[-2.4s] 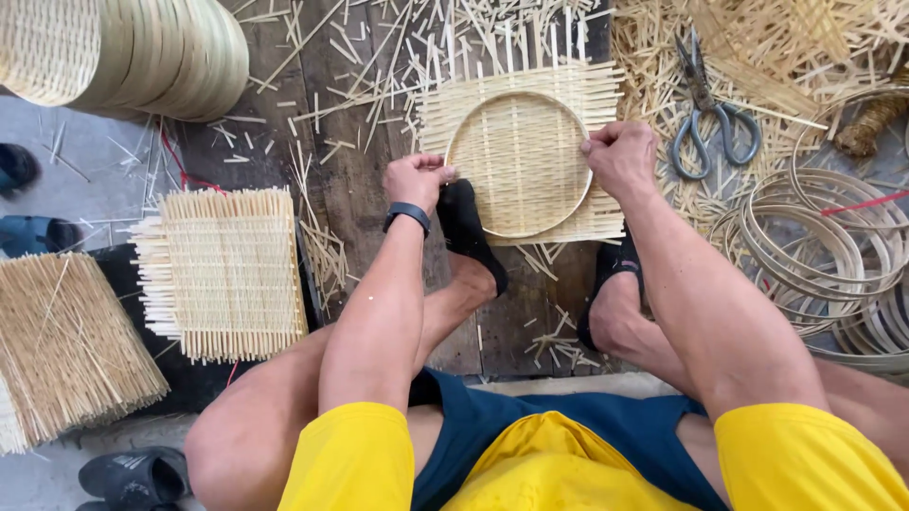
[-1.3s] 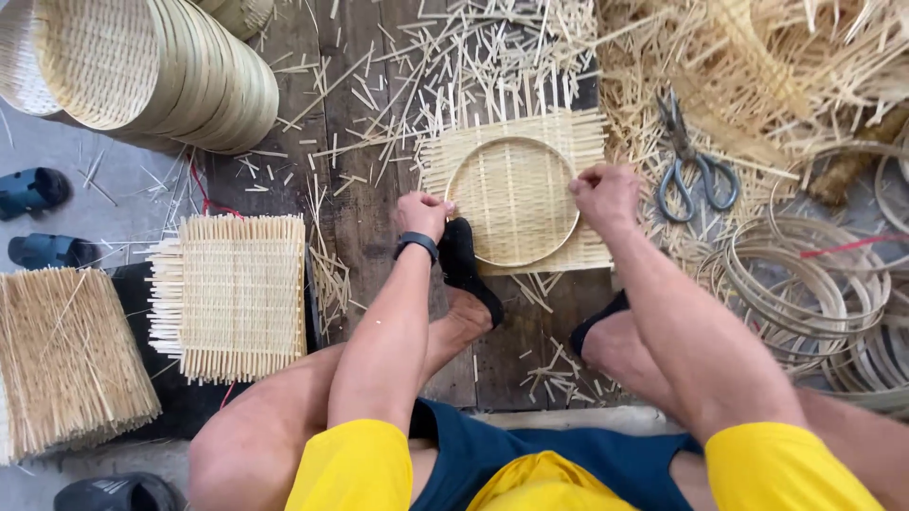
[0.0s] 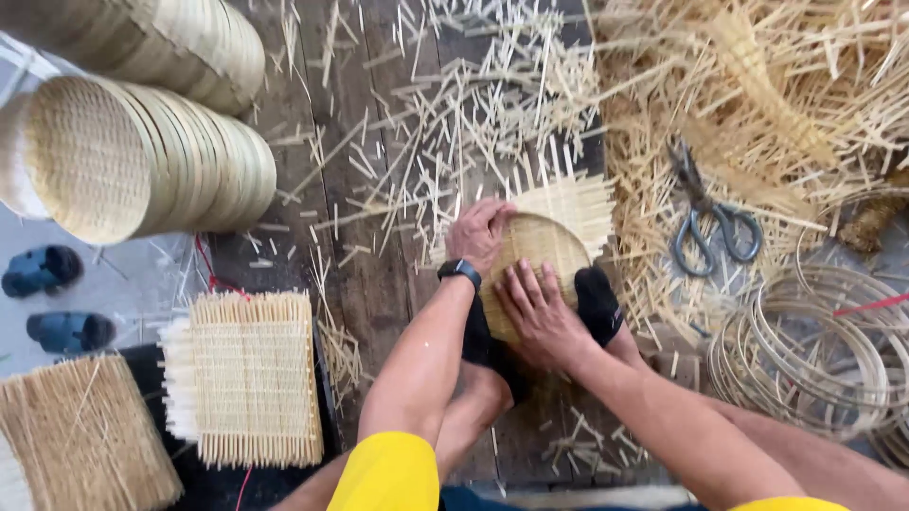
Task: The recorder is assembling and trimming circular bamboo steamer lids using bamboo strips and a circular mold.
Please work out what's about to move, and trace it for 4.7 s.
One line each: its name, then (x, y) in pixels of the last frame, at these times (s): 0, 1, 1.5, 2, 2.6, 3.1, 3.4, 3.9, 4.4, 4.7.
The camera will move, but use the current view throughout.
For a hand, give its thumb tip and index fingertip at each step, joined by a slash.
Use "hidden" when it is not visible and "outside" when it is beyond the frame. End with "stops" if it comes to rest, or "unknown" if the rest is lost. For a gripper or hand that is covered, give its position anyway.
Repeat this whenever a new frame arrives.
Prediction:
woven bamboo mat: (537, 255) (524, 275) (522, 290) (525, 281) (516, 261) (492, 251) (491, 268) (536, 251) (539, 259) (539, 258)
bamboo hoop: (531, 275) (524, 277) (521, 293) (526, 283) (512, 258) (490, 247) (491, 268) (533, 251) (536, 258) (537, 259)
round wooden mold: hidden hidden hidden hidden hidden (490, 246) (490, 262) (534, 251) (539, 259) (539, 260)
large metal scissors: (703, 209) (703, 209) (703, 209) (703, 209) (703, 209) (703, 209) (683, 207) (686, 243) (651, 236) (612, 255)
left hand: (510, 214)/(510, 211) (513, 204)/(501, 221) (512, 209)/(497, 218) (462, 243)/(461, 258) (525, 227)/(501, 200) (497, 306)/(501, 291) (531, 258)/(450, 250) (551, 279)/(520, 209) (543, 301)/(540, 223) (541, 296)/(542, 222)
right hand: (502, 342)/(499, 283) (531, 211)/(544, 214) (538, 207)/(537, 215) (464, 228)/(494, 231) (658, 221)/(645, 228) outside (674, 263)/(698, 244) (670, 291)/(677, 284) (607, 276)/(621, 279) (589, 285)/(606, 301)

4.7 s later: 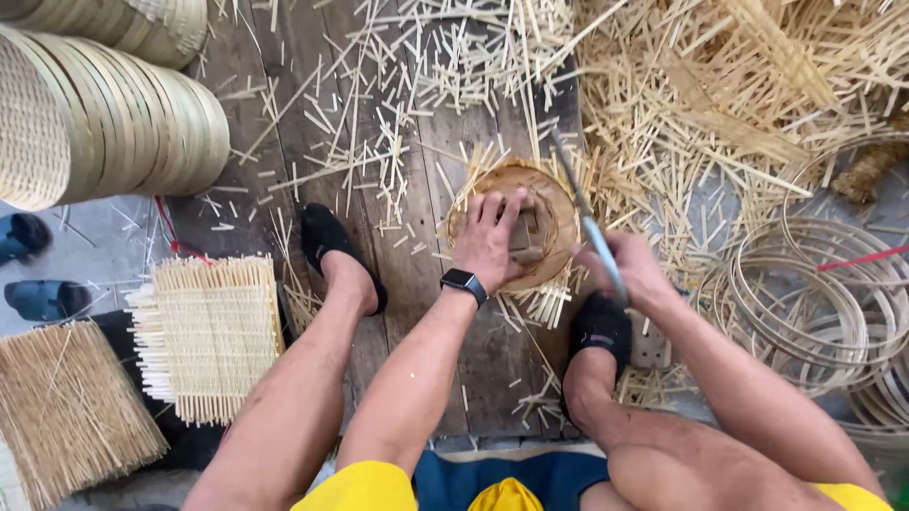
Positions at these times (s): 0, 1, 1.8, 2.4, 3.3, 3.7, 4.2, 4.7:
woven bamboo mat: (520, 229) (535, 238) (525, 236) (520, 231) (532, 244) (521, 233) (524, 239) (514, 238)
bamboo hoop: (518, 229) (533, 238) (526, 237) (520, 232) (532, 244) (521, 233) (523, 240) (514, 238)
round wooden mold: (521, 230) (535, 240) (527, 235) (520, 231) (534, 246) (522, 233) (525, 242) (518, 237)
large metal scissors: (591, 227) (628, 208) (624, 199) (616, 200) (611, 197) (623, 187) (603, 185) (617, 193)
left hand: (525, 267)/(522, 190) (540, 280)/(537, 200) (521, 266)/(549, 213) (559, 243)/(482, 205) (539, 283)/(539, 203) (564, 263)/(535, 193) (532, 281)/(553, 216) (553, 253)/(510, 196)
right hand: (576, 255)/(594, 270) (644, 217)/(663, 210) (642, 206)/(657, 202) (626, 222)/(652, 195) (638, 205)/(656, 196) (641, 196)/(653, 193) (625, 192)/(636, 188) (629, 192)/(645, 194)

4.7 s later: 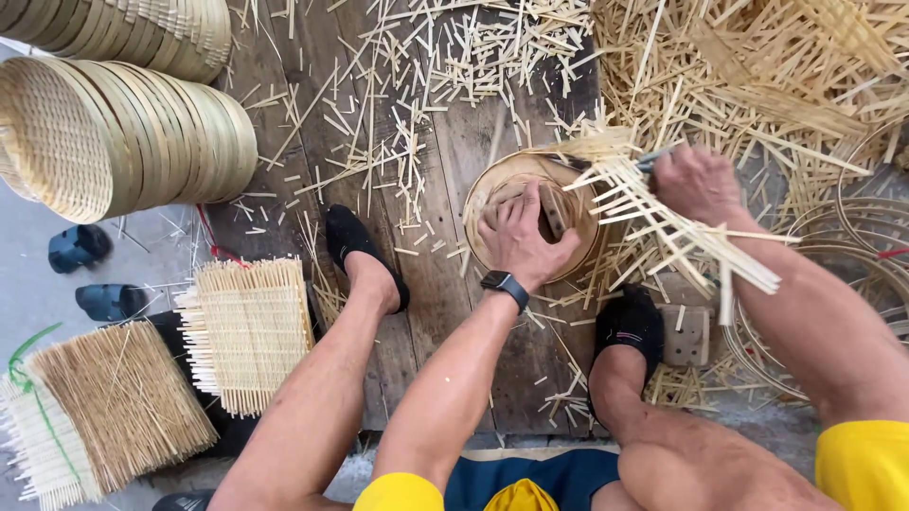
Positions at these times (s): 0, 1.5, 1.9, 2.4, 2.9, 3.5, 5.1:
woven bamboo mat: (531, 217) (554, 231) (557, 236) (556, 227) (550, 212) (553, 198) hidden
bamboo hoop: (531, 217) (554, 231) (557, 236) (556, 227) (550, 212) (553, 195) hidden
round wooden mold: (535, 216) (550, 239) (553, 242) (554, 228) (547, 214) (563, 209) (530, 225)
large metal scissors: (639, 165) (785, 86) stops
left hand: (572, 231)/(526, 174) (540, 164)/(532, 163) (539, 165)/(533, 162) (498, 221)/(491, 219) (527, 261)/(529, 259) (508, 205)/(507, 190) (482, 225)/(477, 215)
right hand: (661, 162)/(680, 164) (607, 206)/(613, 200) (610, 212)/(618, 212) (616, 228)/(629, 224) (602, 241)/(601, 251) (539, 269)/(583, 177) (619, 209)/(584, 207)

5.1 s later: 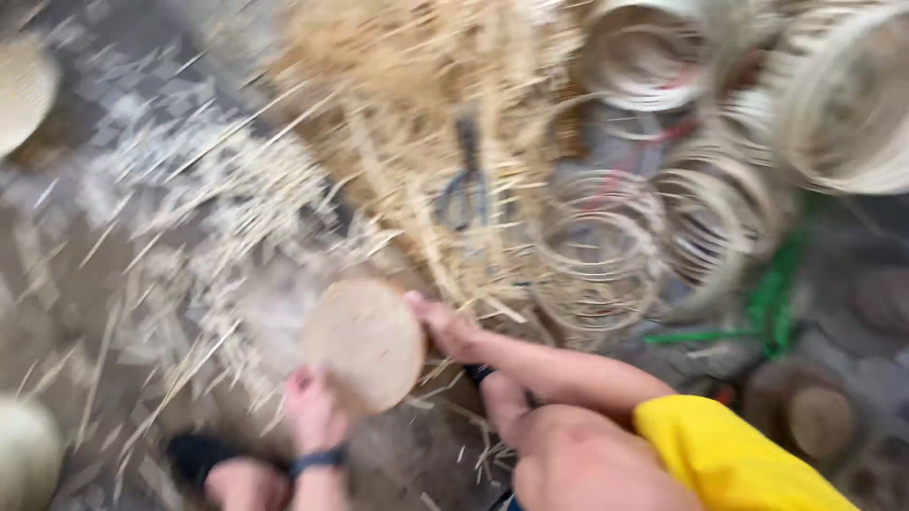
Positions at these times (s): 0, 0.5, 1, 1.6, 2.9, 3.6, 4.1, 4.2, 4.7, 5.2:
round wooden mold: (362, 345) (329, 347) (348, 339) hidden hidden hidden hidden hidden hidden hidden
woven bamboo mat: hidden hidden outside (326, 339) (338, 339) stops
bamboo hoop: hidden hidden hidden hidden (596, 147) (595, 137) (400, 311) (395, 331) (417, 385) (339, 314)
right hand: (409, 298)/(387, 310) (390, 329)/(403, 334) (423, 324)/(424, 332) (386, 311)/(385, 296) (592, 222)/(588, 209) (614, 149)/(623, 142) (459, 253)/(462, 222) (401, 315)/(384, 249) (308, 339)/(302, 338) (359, 211)/(382, 240)

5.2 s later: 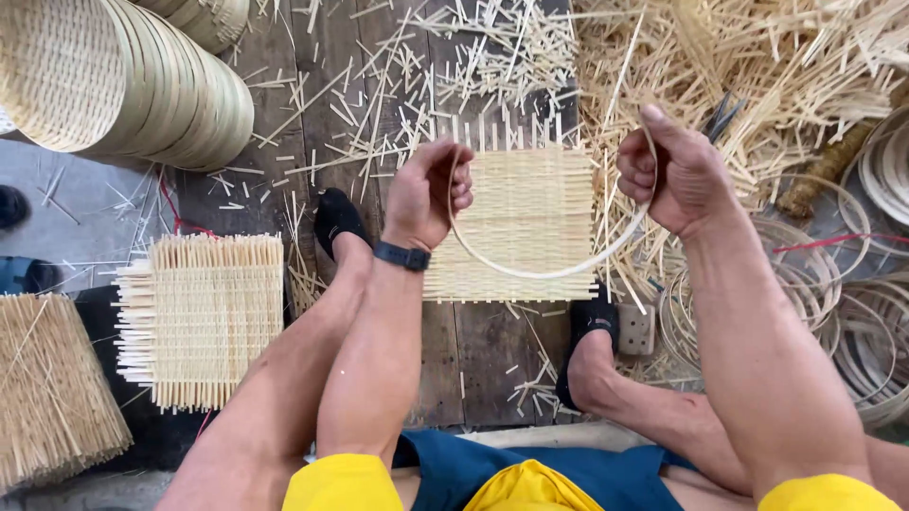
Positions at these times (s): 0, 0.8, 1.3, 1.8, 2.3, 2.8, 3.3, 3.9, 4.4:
woven bamboo mat: (508, 221) (508, 221) (508, 221) (508, 221) (508, 221) (476, 193) (477, 212) (478, 224) (468, 224)
bamboo hoop: (552, 187) (481, 229) (484, 228) (493, 229) (488, 229) (481, 219) (479, 219) (478, 229) (470, 231)
left hand: (436, 129)/(456, 151) (415, 230)/(409, 227) (419, 231)/(412, 223) (431, 232)/(426, 223) (428, 237)/(421, 233) (464, 162)/(463, 156) (465, 160)/(465, 161) (461, 160)/(453, 168) (406, 205)/(405, 214)
right hand: (644, 106)/(635, 146) (541, 213)/(546, 204) (544, 213)/(550, 208) (551, 211)/(559, 204) (548, 213)/(556, 207) (449, 283)/(446, 228) (478, 195)/(473, 179) (490, 129)/(483, 145) (412, 179)/(442, 180)

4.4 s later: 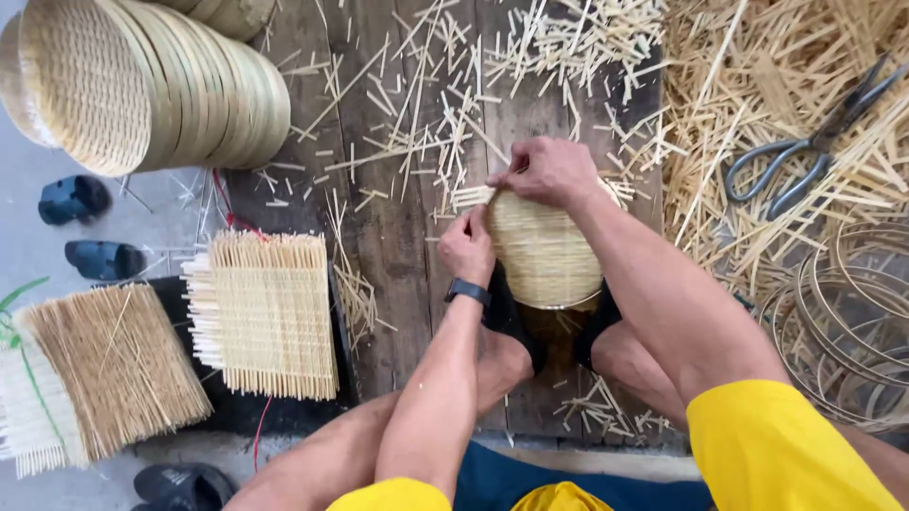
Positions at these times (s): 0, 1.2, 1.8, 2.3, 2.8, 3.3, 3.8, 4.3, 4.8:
round wooden mold: hidden (587, 242) (572, 226) (571, 222) (577, 219) (577, 224) (575, 222) (566, 234) (569, 203)
large metal scissors: (817, 143) (817, 143) (817, 143) (817, 143) (815, 132) (839, 174) (806, 201) (742, 201) (810, 195)
woven bamboo mat: (547, 241) (598, 249) (587, 230) (584, 224) (590, 221) (591, 226) (589, 222) (574, 229) (578, 201)
bamboo hoop: (548, 243) (586, 245) (572, 226) (571, 222) (577, 219) (577, 224) (575, 222) (565, 230) (568, 202)
left hand: (479, 208)/(477, 214) (589, 315)/(612, 309) (587, 258)/(541, 201) (596, 259)/(543, 198) (600, 256)/(551, 191) (607, 263)/(558, 195) (602, 265)/(554, 196) (585, 257)/(537, 189) (586, 238)/(541, 166)
right hand: (487, 187)/(522, 185) (806, 186)/(888, 182) (837, 165)/(863, 180) (785, 167)/(831, 163) (777, 189)/(809, 182) (810, 232)/(813, 227) (816, 231)/(836, 222) (731, 224)/(754, 230) (760, 233)/(751, 240)

